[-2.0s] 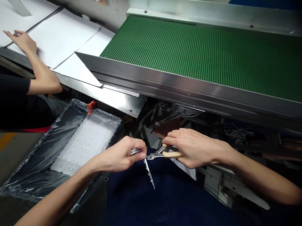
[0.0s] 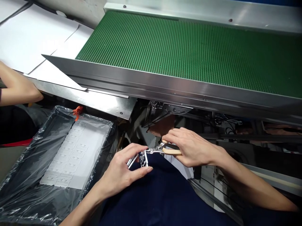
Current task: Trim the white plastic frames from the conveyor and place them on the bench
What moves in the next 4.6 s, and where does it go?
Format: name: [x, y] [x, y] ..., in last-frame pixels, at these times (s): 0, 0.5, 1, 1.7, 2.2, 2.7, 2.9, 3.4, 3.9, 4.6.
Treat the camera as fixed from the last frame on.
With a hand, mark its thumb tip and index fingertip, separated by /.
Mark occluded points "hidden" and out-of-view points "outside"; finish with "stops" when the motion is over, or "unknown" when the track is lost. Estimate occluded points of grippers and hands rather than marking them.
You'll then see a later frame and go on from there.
wooden-handled cutting pliers: [163, 150] [160, 147] [158, 149] [157, 141] [155, 137] [145, 142] [142, 144] [144, 139] [140, 137] [137, 131]
stack of white plastic frames: [133, 161] [125, 173] [126, 173] [126, 171] [123, 154] [121, 157] [120, 158] [116, 169] [112, 172] [120, 166]
single white plastic frame: [144, 159] [134, 170] [134, 170] [133, 168] [130, 147] [127, 148] [126, 149] [129, 140] [127, 141] [126, 138]
left hand: [149, 168]/[149, 149] [134, 158]/[144, 149] [134, 157]/[145, 149] [130, 154]/[143, 146] [121, 136]/[127, 129] [117, 138]/[123, 131] [117, 139]/[122, 131] [132, 153]/[129, 158] [129, 155]/[126, 164] [134, 149]/[133, 149]
right hand: [176, 152]/[165, 145] [171, 150]/[161, 143] [167, 150]/[160, 146] [164, 146]/[163, 147] [149, 150]/[151, 147] [137, 154]/[141, 152] [133, 157]/[137, 153] [137, 148]/[142, 147] [136, 148]/[141, 145] [137, 144]/[139, 140]

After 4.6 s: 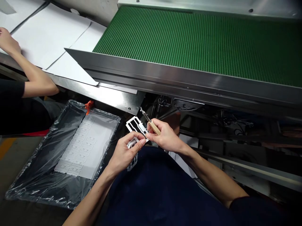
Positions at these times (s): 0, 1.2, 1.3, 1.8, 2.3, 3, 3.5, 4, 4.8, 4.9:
wooden-handled cutting pliers: [150, 122] [150, 124] [150, 126] [146, 113] [126, 100] [129, 101] stops
stack of white plastic frames: [132, 155] [133, 153] [132, 153] [120, 158] [107, 171] [111, 167] stops
single white plastic frame: [137, 130] [141, 129] [141, 130] [134, 134] [123, 145] [128, 141] [128, 145] [128, 144] [131, 143] [131, 142]
left hand: [145, 140]/[144, 141] [141, 135]/[137, 121] [141, 135]/[138, 121] [129, 139]/[130, 131] [116, 148]/[122, 143] [123, 144]/[127, 140] [124, 147]/[129, 141] [124, 148]/[129, 142] [126, 146]/[130, 143] [126, 146]/[130, 144]
right hand: [148, 136]/[150, 132] [146, 139]/[150, 133] [148, 139]/[151, 136] [142, 117]/[145, 113] [120, 103]/[124, 96] [120, 154]/[130, 126] [120, 157]/[119, 144] [123, 158]/[120, 147] stops

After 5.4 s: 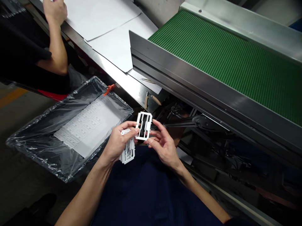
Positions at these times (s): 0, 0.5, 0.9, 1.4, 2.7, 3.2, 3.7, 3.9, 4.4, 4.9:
stack of white plastic frames: [127, 149] [123, 145] [122, 146] [120, 145] [100, 41] [101, 26] [94, 14] stops
single white plastic frame: [143, 126] [130, 115] [129, 116] [126, 115] [100, 19] [108, 12] outside [103, 9] [105, 28] [104, 33]
left hand: [140, 129]/[139, 125] [131, 123]/[125, 120] [129, 124]/[124, 121] [126, 123]/[122, 120] [99, 21]/[99, 25] [105, 10]/[105, 14] outside [102, 12]/[101, 15] [105, 33]/[104, 36] [104, 36]/[106, 40]
right hand: [149, 140]/[153, 121] [150, 136]/[146, 129] [147, 137]/[144, 133] [143, 137]/[139, 134] [129, 81]/[128, 76] unknown

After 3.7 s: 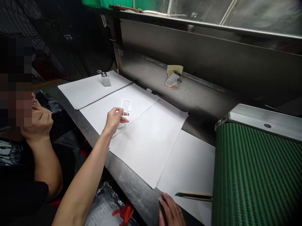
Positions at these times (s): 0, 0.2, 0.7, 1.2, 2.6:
single white plastic frame: [126, 108] [134, 133] [135, 168] [134, 175] hidden
left hand: [126, 110]/[125, 112] [132, 140]/[129, 137] [137, 184]/[133, 175] [135, 192]/[135, 180] unknown

